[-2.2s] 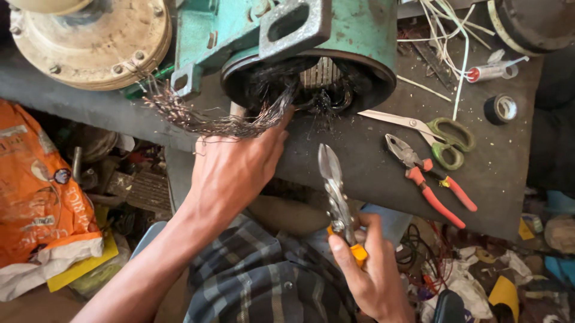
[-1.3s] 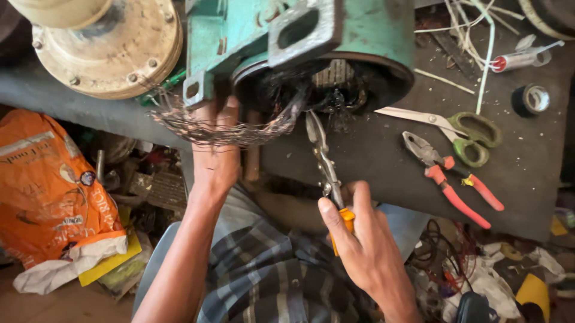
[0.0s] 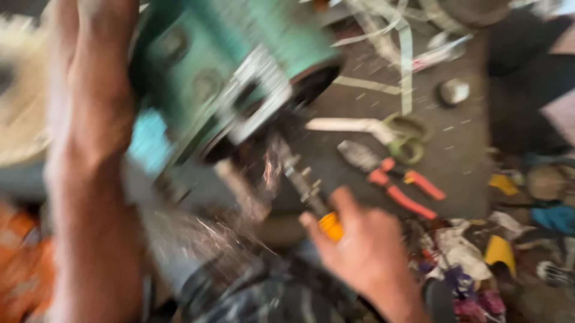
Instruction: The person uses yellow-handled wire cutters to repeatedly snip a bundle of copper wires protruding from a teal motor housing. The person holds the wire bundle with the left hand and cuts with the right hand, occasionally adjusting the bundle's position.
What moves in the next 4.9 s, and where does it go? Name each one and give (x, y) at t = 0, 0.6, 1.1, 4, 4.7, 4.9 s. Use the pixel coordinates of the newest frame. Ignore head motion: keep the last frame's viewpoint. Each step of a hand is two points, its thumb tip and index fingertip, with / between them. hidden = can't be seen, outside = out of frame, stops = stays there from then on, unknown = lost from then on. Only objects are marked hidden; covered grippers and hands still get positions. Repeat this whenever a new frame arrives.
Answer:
yellow-handled wire cutters: (310, 196) (280, 213) (282, 211) (287, 219) (301, 219) (303, 219)
teal motor housing: (235, 76) (230, 73) (215, 76) hidden (221, 95) (221, 95)
left hand: (121, 6)/(128, 5) (138, 13)/(151, 7) (126, 5)/(140, 20) unknown
right hand: (305, 219)/(334, 208) (273, 236)/(291, 233) (269, 229)/(294, 239) (275, 230)/(298, 225) (295, 238)/(311, 225) (297, 239)/(312, 224)

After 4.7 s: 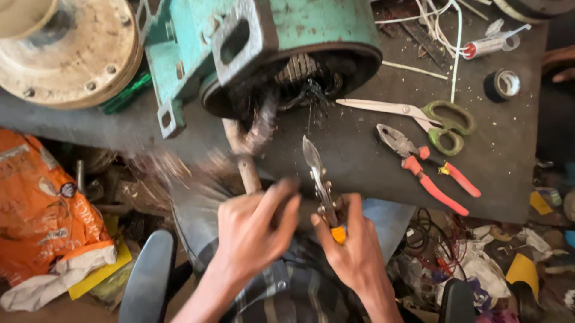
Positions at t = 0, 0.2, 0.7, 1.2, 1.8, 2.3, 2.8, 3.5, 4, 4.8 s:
yellow-handled wire cutters: (325, 199) (327, 200) (328, 202) (331, 192) (318, 181) (339, 205) (357, 226) (359, 229) (336, 193) (342, 178)
teal motor housing: (270, 45) (270, 45) (270, 45) (270, 45) (271, 44) (272, 49) (279, 57) stops
bundle of copper wires: (216, 161) (216, 161) (216, 161) (225, 150) (218, 157) (217, 162) (220, 157) (220, 157) (228, 162) (223, 164)
left hand: (288, 201)/(283, 186) (307, 180)/(292, 137) (294, 144)/(283, 106) (283, 153)/(278, 116) (295, 153)/(275, 121) (310, 160)/(275, 106) (347, 172)/(325, 134) (347, 154)/(294, 109) (260, 199)/(270, 177) (177, 181)/(179, 171)
right hand: (317, 217)/(334, 207) (319, 218)/(336, 206) (319, 222)/(335, 211) (324, 216)/(350, 210) (313, 201)/(339, 200) (339, 231)/(354, 228) (356, 246)/(370, 242) (355, 252)/(367, 241) (331, 236)/(345, 177) (333, 207)/(343, 180)

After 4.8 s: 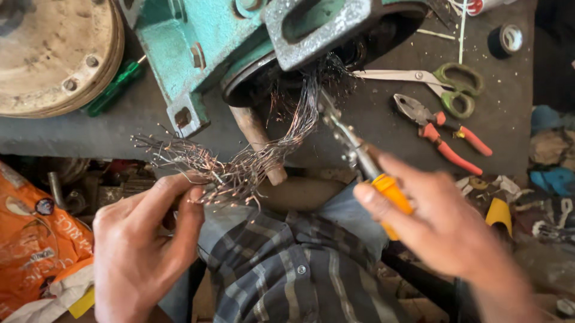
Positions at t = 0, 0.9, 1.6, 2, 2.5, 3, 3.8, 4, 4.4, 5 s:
yellow-handled wire cutters: (364, 161) (418, 118) (337, 152) (322, 150) (320, 155) (320, 156) (325, 169) (324, 172) (327, 170) (324, 166)
teal motor housing: (279, 43) (279, 43) (279, 43) (286, 35) (294, 25) (296, 25) (318, 48) stops
left hand: (198, 192)/(197, 180) (206, 210)/(209, 197) (11, 141)/(37, 133) unknown
right hand: (363, 193)/(361, 163) (369, 115)/(415, 118) (336, 186)/(344, 149) (317, 181)/(342, 150) (309, 178)/(341, 158) (310, 192)/(335, 165) (312, 181)/(333, 165) (314, 187)/(332, 172) (314, 179)/(334, 166) (313, 179)/(332, 166)

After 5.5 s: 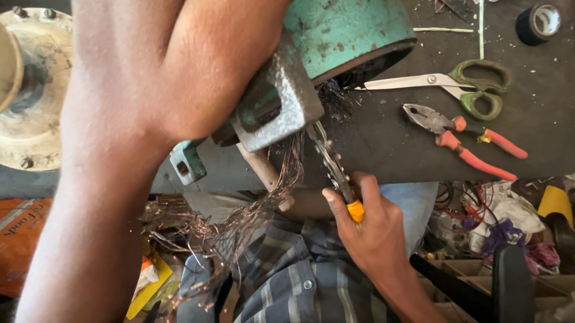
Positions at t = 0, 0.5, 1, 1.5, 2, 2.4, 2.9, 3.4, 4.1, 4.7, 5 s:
yellow-handled wire cutters: (339, 178) (329, 174) (331, 170) (336, 172) (336, 170) (343, 181) (341, 168) (339, 166) (345, 173) (343, 162) (341, 155)
teal motor housing: (310, 63) (287, 50) (290, 45) (307, 40) (314, 40) (311, 43) (308, 32) (316, 37) (297, 29) (264, 32) (264, 32)
bundle of copper wires: (241, 220) (241, 220) (241, 220) (241, 220) (241, 220) (241, 220) (241, 220) (241, 220) (241, 220) (241, 220) (260, 202)
left hand: (240, 34)/(237, 27) outside outside outside outside outside outside outside outside (375, 250)/(379, 222) (317, 166)/(277, 110)
right hand: (328, 194)/(351, 181) (322, 194)/(343, 178) (325, 192)/(347, 183) (328, 190)/(350, 180) (329, 188)/(351, 179) (333, 194)/(351, 181) (335, 192)/(351, 175) (334, 188)/(352, 175) (338, 189)/(355, 189) (343, 189)/(363, 187) (344, 182)/(357, 171)

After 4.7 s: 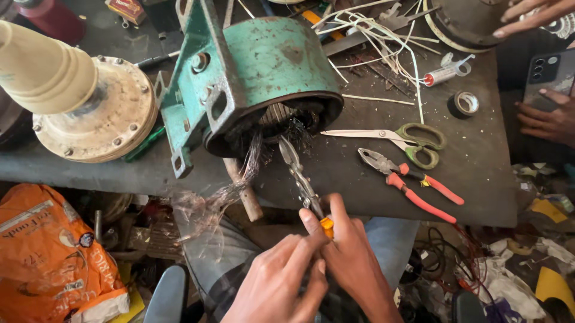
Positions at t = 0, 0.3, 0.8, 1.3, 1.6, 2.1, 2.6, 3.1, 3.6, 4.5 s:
yellow-handled wire cutters: (308, 193) (307, 187) (308, 195) (324, 210) (322, 204) (314, 204) (312, 201) (318, 194) (317, 205) (311, 207)
teal motor housing: (252, 85) (252, 85) (257, 90) (252, 92) (258, 90) (257, 94) (257, 95) (259, 91) (259, 93) (260, 99)
left hand: (316, 261)/(320, 234) (282, 189)/(258, 141) (271, 192)/(268, 173) (269, 190)/(260, 157) (281, 168)/(265, 133) (277, 172)/(264, 134) (280, 174)/(265, 137) (278, 170)/(269, 145) (279, 170)/(270, 145) (280, 182)/(270, 147)
right hand: (305, 215)/(324, 219) (306, 209)/(321, 205) (314, 207)/(307, 211) (325, 230)/(329, 220) (330, 229)/(330, 210) (322, 227)/(324, 209) (308, 218)/(323, 216) (317, 211)/(329, 215) (317, 227)/(327, 228) (308, 220)/(328, 217)

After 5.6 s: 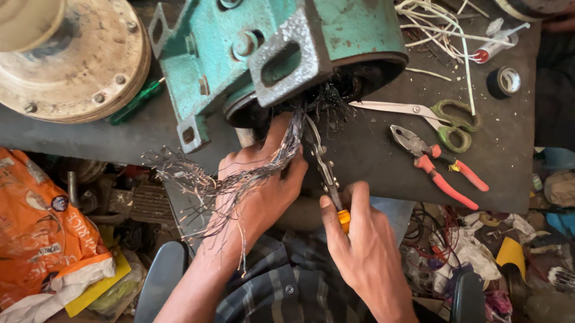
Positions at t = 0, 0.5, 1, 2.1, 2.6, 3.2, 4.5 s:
bundle of copper wires: (235, 181) (230, 184) (231, 180) (244, 186) (235, 183) (239, 172) (239, 198)

